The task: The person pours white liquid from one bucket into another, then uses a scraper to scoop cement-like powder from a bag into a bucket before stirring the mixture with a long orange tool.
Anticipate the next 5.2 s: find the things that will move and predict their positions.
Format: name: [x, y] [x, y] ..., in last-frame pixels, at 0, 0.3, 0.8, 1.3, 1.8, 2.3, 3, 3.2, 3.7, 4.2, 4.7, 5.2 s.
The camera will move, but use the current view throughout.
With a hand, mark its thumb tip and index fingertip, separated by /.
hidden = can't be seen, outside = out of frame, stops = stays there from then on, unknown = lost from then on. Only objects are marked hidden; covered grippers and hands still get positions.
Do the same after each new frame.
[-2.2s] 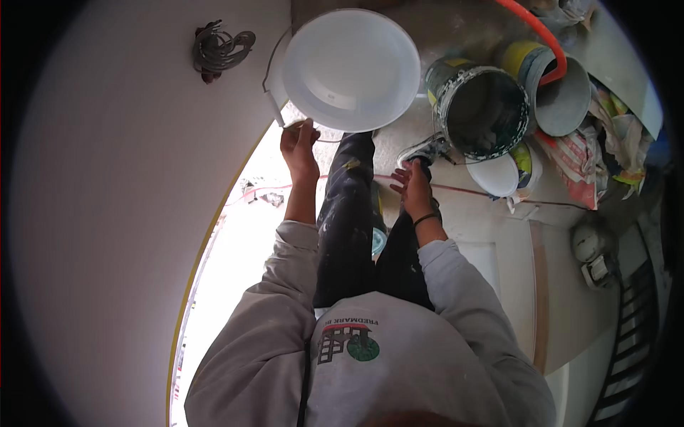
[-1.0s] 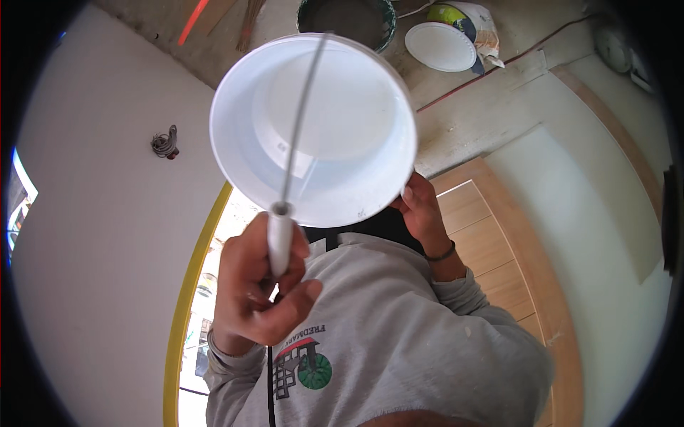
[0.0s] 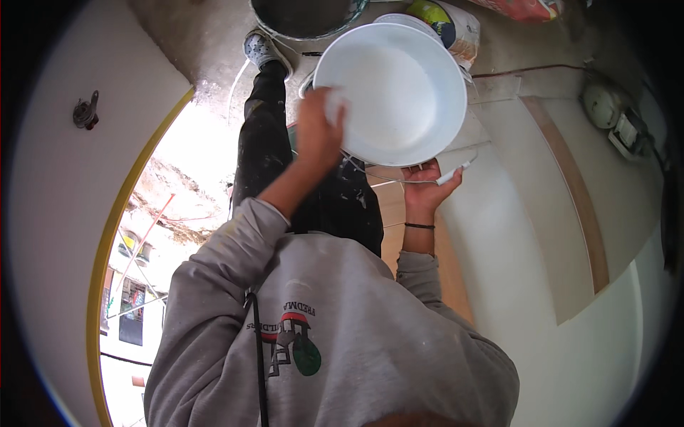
white plastic bucket with wire handle: [390, 95] [385, 85] [377, 77] [369, 68] [370, 72] [369, 72] [368, 70] stops
left hand: [346, 104]/[338, 89] [307, 76]/[320, 87] [307, 66]/[316, 77] [303, 64]/[313, 77] [303, 63]/[313, 77] [305, 61]/[316, 77] [304, 61]/[318, 78] stops
right hand: [465, 169]/[423, 147] [462, 155]/[422, 144] [456, 129]/[418, 130] [454, 113]/[414, 120] [454, 116]/[411, 122] [455, 115]/[411, 119] [454, 103]/[413, 113] [454, 100]/[412, 113] [454, 95]/[411, 107] [455, 90]/[418, 111] [455, 93]/[413, 106] [456, 90]/[414, 105]

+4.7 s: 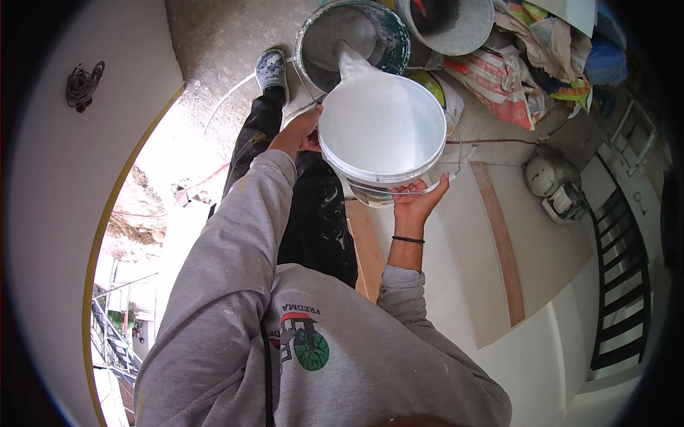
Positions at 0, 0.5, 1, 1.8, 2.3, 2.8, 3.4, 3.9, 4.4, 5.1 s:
white plastic bucket with wire handle: [383, 133] [383, 131] [383, 132] [383, 131] [383, 132] [382, 132] [383, 134] [394, 157] [295, 169] [199, 28]
left hand: [323, 105]/[328, 119] [325, 104]/[329, 118] [324, 105]/[329, 120] [322, 105]/[328, 119] [322, 106]/[328, 120] [321, 105]/[329, 120] [324, 108]/[329, 123] [325, 150]/[327, 153] [179, 187]/[212, 174] [134, 54]/[153, 54]
right hand: [447, 176]/[410, 173] [449, 174]/[411, 173] [451, 172]/[414, 172] [451, 169]/[415, 172] [450, 169]/[417, 174] [450, 168]/[417, 174] [445, 181]/[408, 177] [456, 216]/[421, 191] [438, 249]/[378, 211] [287, 42]/[246, 60]

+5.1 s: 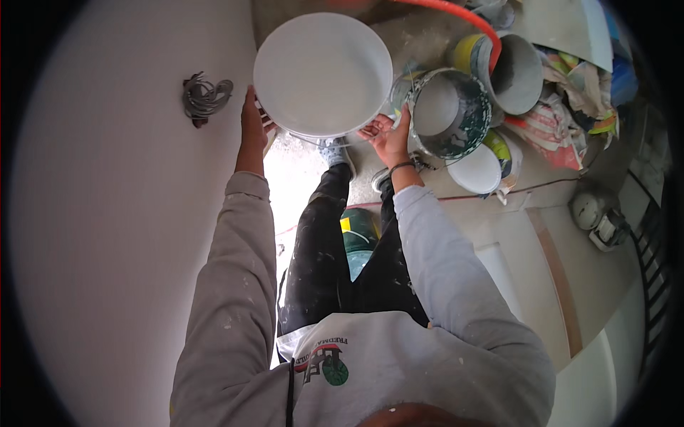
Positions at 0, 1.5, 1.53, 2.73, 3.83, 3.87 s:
white plastic bucket with wire handle: [323, 77] [304, 86] stops
round white bucket lid: [474, 169] [474, 169] [474, 169] [497, 169] [316, 84] [316, 84]
left hand: [252, 86]/[264, 93] [439, 214]/[432, 202] [420, 214]/[412, 202] [350, 218]/[331, 209] [324, 212]/[298, 202] [323, 212]/[298, 205]
right hand: [408, 106]/[369, 117] [469, 199]/[470, 199] [472, 196]/[475, 195] [486, 224]/[488, 208] [397, 175]/[399, 166] [412, 177]/[416, 168]

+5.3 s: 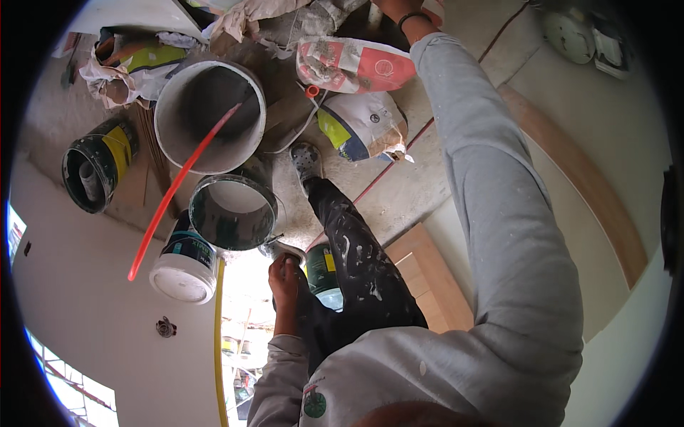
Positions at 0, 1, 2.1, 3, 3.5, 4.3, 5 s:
metal scraper with pale handle: hidden [388, 44] [385, 18] [386, 22] [387, 18] [378, 17] [386, 33]
left hand: [290, 261]/[284, 256] [285, 260]/[289, 255] [353, 246]/[342, 248] [385, 211]/[362, 218] [383, 212]/[361, 219] unknown
right hand: outside [427, 53]/[433, 48] [405, 28]/[403, 28] [410, 25]/[408, 24] [411, 23]/[410, 14] [413, 27]/[412, 20] [402, 39]/[402, 32]

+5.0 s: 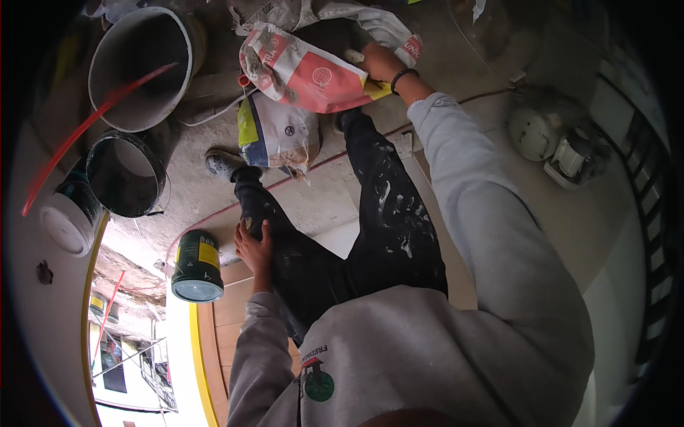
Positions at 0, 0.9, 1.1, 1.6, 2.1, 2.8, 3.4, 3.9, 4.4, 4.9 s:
metal scraper with pale handle: [348, 54] [328, 57] [330, 60] [337, 56] [386, 55] [411, 36] [177, 123] [144, 170] [129, 184] [310, 82]
left hand: [265, 223]/[242, 220] [277, 215]/[253, 209] [314, 154]/[307, 134] [335, 114]/[335, 99] [312, 179]/[302, 159] [270, 223]/[245, 221] [257, 230]/[235, 228] [251, 238]/[231, 234] [251, 236]/[231, 232] [270, 221]/[246, 220]
right hand: [360, 67]/[365, 60] [346, 69]/[339, 60] [349, 74]/[341, 64] [372, 70]/[359, 56] [418, 70]/[403, 53] [457, 61]/[440, 36] [212, 130]/[202, 102] [159, 174]/[163, 167] [141, 182]/[147, 178] [366, 130]/[356, 96]

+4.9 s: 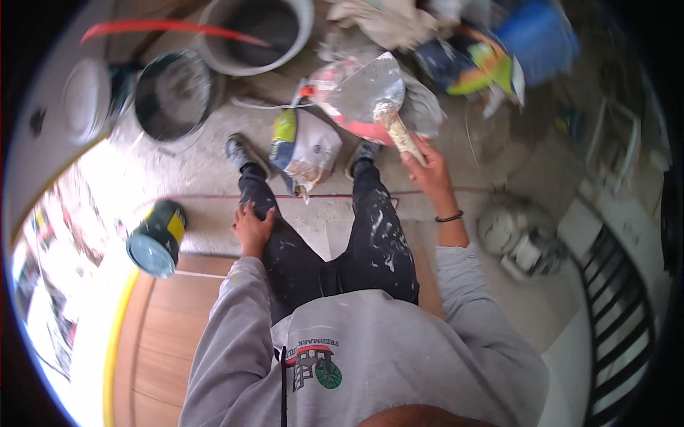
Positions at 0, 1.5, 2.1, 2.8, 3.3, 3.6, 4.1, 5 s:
metal scraper with pale handle: [383, 109] [374, 105] [396, 111] [440, 104] [294, 72] [197, 93] [182, 98] [402, 100]
left hand: [271, 211]/[248, 202] [276, 212]/[253, 198] [276, 212]/[253, 197] [275, 212]/[251, 199] [266, 212]/[242, 201] [254, 210]/[232, 200] [252, 209]/[230, 199] [278, 211]/[255, 196]
right hand: [404, 152]/[404, 131] [382, 117]/[379, 108] [420, 127]/[413, 114] [468, 126]/[461, 111] [339, 87]/[328, 71] [220, 100]/[220, 91] [193, 103]/[205, 101] [410, 119]/[410, 120]

